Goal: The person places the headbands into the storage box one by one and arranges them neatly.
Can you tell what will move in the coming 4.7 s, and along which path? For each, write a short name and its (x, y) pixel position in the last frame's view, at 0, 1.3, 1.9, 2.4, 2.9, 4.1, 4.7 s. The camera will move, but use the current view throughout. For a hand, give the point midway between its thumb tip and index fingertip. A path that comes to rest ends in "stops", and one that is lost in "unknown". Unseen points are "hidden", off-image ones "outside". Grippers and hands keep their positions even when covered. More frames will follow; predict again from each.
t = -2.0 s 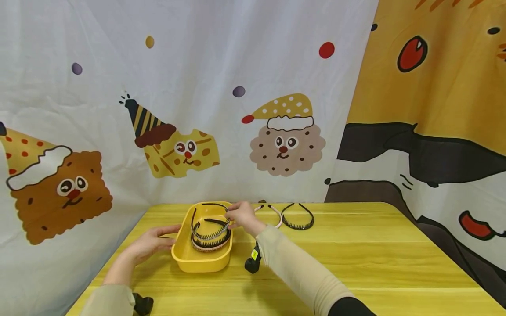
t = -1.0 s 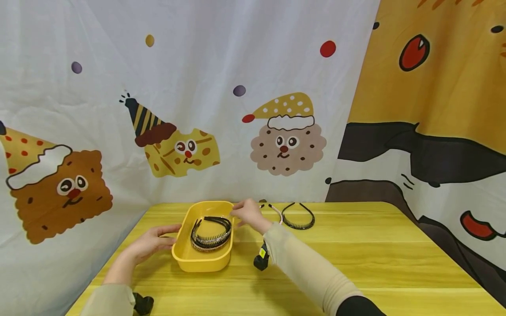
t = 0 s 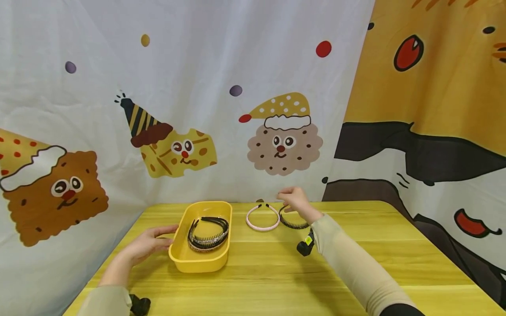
right hand: (279, 195) (313, 214) (309, 215) (312, 219) (315, 221) (318, 217) (316, 217)

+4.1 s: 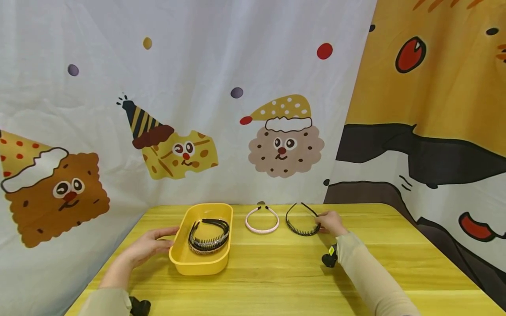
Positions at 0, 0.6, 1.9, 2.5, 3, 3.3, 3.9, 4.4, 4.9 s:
black toothed headband: (303, 219) (302, 222) (294, 212) (285, 210) (280, 210) (276, 209) (270, 209) (260, 208) (254, 208)
right hand: (319, 219) (318, 219) (311, 210) (302, 207) (296, 206) (293, 205) (286, 204) (276, 204) (271, 203)

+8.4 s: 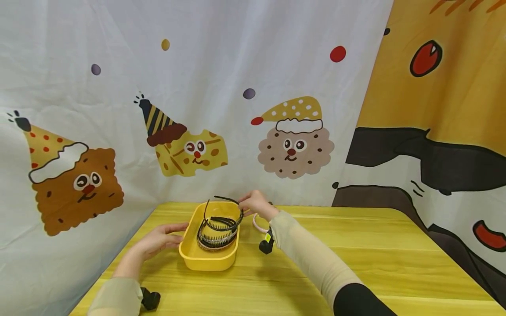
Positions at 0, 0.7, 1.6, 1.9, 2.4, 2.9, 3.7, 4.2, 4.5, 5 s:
black toothed headband: (223, 214) (218, 219) (218, 224) (218, 225) (218, 229) stops
right hand: (238, 206) (233, 208) (232, 212) (232, 212) (235, 210) (243, 205) (265, 200) (276, 201) (282, 205) (290, 211)

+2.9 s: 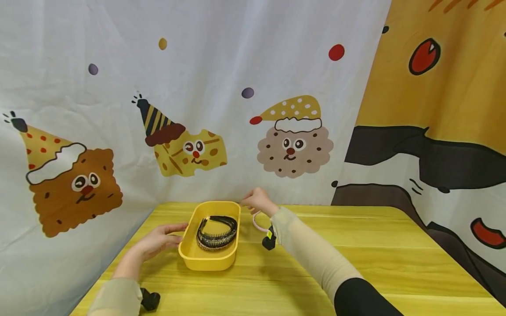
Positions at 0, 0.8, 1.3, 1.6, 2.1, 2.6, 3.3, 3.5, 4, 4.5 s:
right hand: (242, 204) (264, 199) (276, 201) (281, 204) (290, 210) (290, 216) (285, 220) stops

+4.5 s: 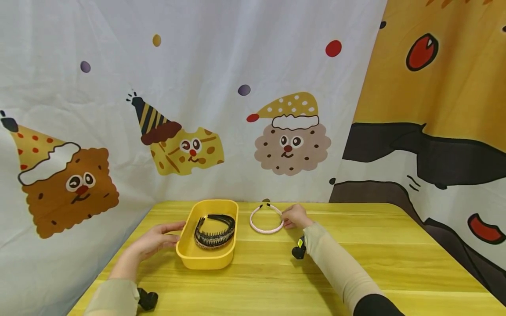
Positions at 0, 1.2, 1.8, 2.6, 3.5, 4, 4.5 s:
pink headband: (266, 219) (271, 216) (275, 211) (277, 208) (277, 206) stops
right hand: (282, 217) (288, 213) (291, 209) (293, 206) (294, 204) (294, 202) (294, 200)

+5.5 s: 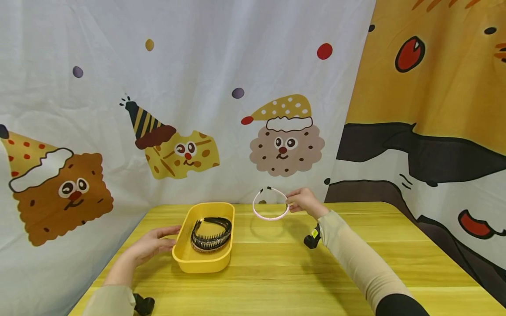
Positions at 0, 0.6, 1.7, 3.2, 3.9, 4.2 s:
pink headband: (270, 204) (266, 204) (257, 203) (239, 206) (230, 209) (224, 210)
right hand: (287, 200) (283, 200) (274, 199) (256, 200) (246, 202) (240, 203)

